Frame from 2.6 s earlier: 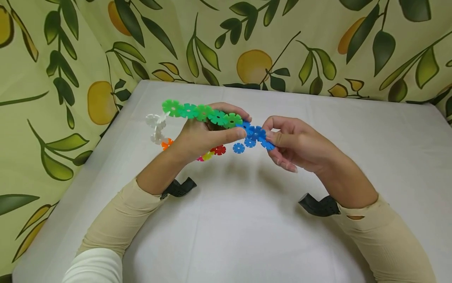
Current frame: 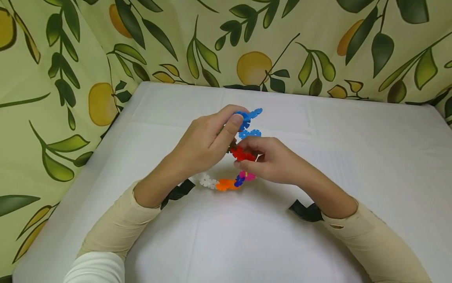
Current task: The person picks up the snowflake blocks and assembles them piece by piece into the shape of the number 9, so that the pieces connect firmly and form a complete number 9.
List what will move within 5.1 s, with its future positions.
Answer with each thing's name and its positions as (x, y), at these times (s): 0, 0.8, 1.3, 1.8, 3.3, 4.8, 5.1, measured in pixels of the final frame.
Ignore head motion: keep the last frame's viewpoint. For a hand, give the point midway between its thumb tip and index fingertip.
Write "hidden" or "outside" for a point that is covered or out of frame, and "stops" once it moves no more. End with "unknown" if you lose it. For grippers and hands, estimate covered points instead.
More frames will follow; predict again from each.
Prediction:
multicolored snowflake block assembly: (239, 151) (218, 147) (216, 146) (217, 149) (219, 152) (213, 138) (213, 138)
blue snowflake block: (238, 149) (238, 149) (238, 149) (242, 156) (250, 128) (236, 121) (237, 122)
left hand: (246, 118) (230, 121) (230, 123) (240, 130) (244, 142) (239, 128) (238, 127)
right hand: (238, 162) (258, 137) (248, 150) (243, 160) (258, 137) (254, 151) (253, 151)

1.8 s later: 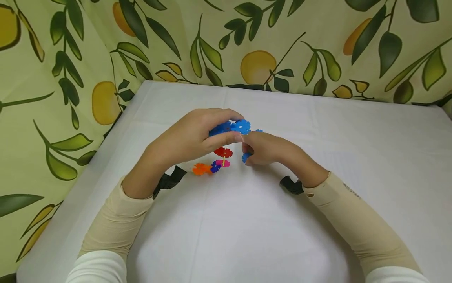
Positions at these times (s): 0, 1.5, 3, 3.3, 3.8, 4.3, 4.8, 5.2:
multicolored snowflake block assembly: (221, 149) (224, 153) (218, 138) (218, 138) (218, 138) (218, 137) (220, 139) (220, 140)
blue snowflake block: (246, 157) (258, 130) (245, 123) (246, 123) (245, 120) (246, 122) (247, 127) (247, 131)
blue snowflake block: (254, 144) (254, 144) (254, 143) (254, 144) (257, 146) (268, 158) (267, 128) (266, 130)
left hand: (245, 131) (249, 142) (244, 129) (243, 128) (242, 124) (244, 127) (247, 130) (249, 137)
right hand: (246, 161) (263, 138) (257, 152) (256, 151) (259, 150) (264, 153) (273, 121) (274, 123)

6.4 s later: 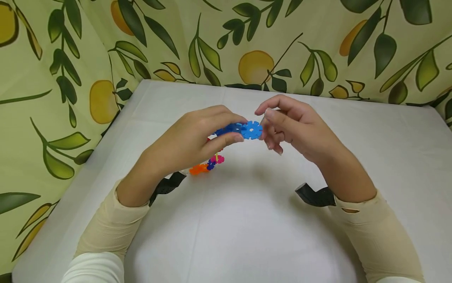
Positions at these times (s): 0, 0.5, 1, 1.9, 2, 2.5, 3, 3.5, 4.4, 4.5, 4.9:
blue snowflake block: (239, 128) (239, 128) (239, 130) (239, 129) (239, 130) (237, 129) (238, 132) (234, 129) (231, 126) stops
blue snowflake block: (252, 130) (252, 130) (252, 132) (252, 131) (252, 130) (251, 130) (251, 133) (247, 128) (244, 127) stops
blue snowflake block: hidden hidden (258, 149) (258, 143) (260, 140) (272, 129) (265, 131) (262, 127) (260, 127) (259, 126) (258, 123)
blue snowflake block: hidden hidden (248, 151) (267, 169) stops
left hand: (247, 135) (246, 133) (246, 136) (245, 136) (245, 136) (245, 135) (247, 139) (247, 135) (245, 130) (244, 130) (246, 125)
right hand: (264, 117) (252, 139) (253, 156) (264, 149) (266, 146) (275, 137) (268, 139) (264, 136) (269, 163) (270, 168) (268, 171)

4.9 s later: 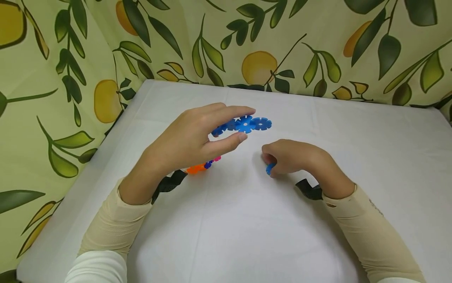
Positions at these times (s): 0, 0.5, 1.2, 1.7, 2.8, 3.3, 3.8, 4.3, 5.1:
multicolored snowflake block assembly: (218, 133) (217, 133) (218, 134) (220, 136) (231, 136) (230, 133) (231, 139) (236, 135) (213, 128)
blue snowflake block: (232, 124) (231, 125) (233, 126) (233, 129) hidden hidden hidden hidden (248, 113)
blue snowflake block: (246, 124) (244, 125) (246, 126) (246, 129) (247, 135) (243, 132) (243, 139) (247, 135) (260, 114)
blue snowflake block: (262, 123) (261, 124) (262, 125) (263, 127) (262, 134) (258, 132) (257, 138) (261, 133) (273, 116)
blue snowflake block: (270, 168) (282, 125) (281, 125) (277, 131) (277, 136) (273, 135) (269, 138) (273, 133) (284, 119)
left hand: (250, 125) (250, 128) (251, 131) (250, 134) (251, 141) (247, 138) (247, 145) (249, 140) (190, 129)
right hand: (271, 172) (284, 124) (287, 122) (280, 124) (275, 125) (270, 124) (270, 123) (272, 115) (284, 108)

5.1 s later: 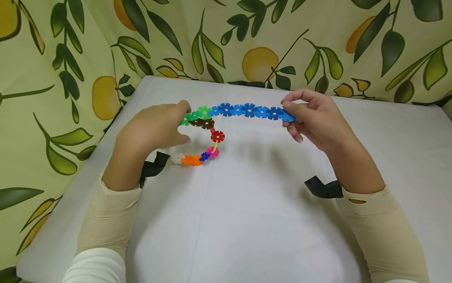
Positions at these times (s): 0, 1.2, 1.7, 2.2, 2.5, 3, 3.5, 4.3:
multicolored snowflake block assembly: (213, 126) (239, 154) (244, 159) (242, 168) (253, 149) (257, 143) stops
blue snowflake block: (249, 110) (270, 181) (264, 194) (256, 207) hidden hidden hidden (276, 176)
blue snowflake block: (261, 112) hidden (268, 205) hidden hidden hidden hidden (277, 186)
blue snowflake block: (274, 113) (286, 197) (271, 217) (255, 234) (257, 203) (265, 192) (270, 193) (271, 194)
blue snowflake block: (287, 116) (297, 206) (277, 231) (254, 251) (252, 215) (255, 199) (260, 201) (261, 201)
left hand: (190, 127) (201, 150) (208, 149) (209, 151) (217, 147) (219, 145) (222, 140) (211, 124)
right hand: (285, 106) (273, 186) (267, 199) (262, 238) (263, 212) (269, 197) (277, 187) (296, 140)

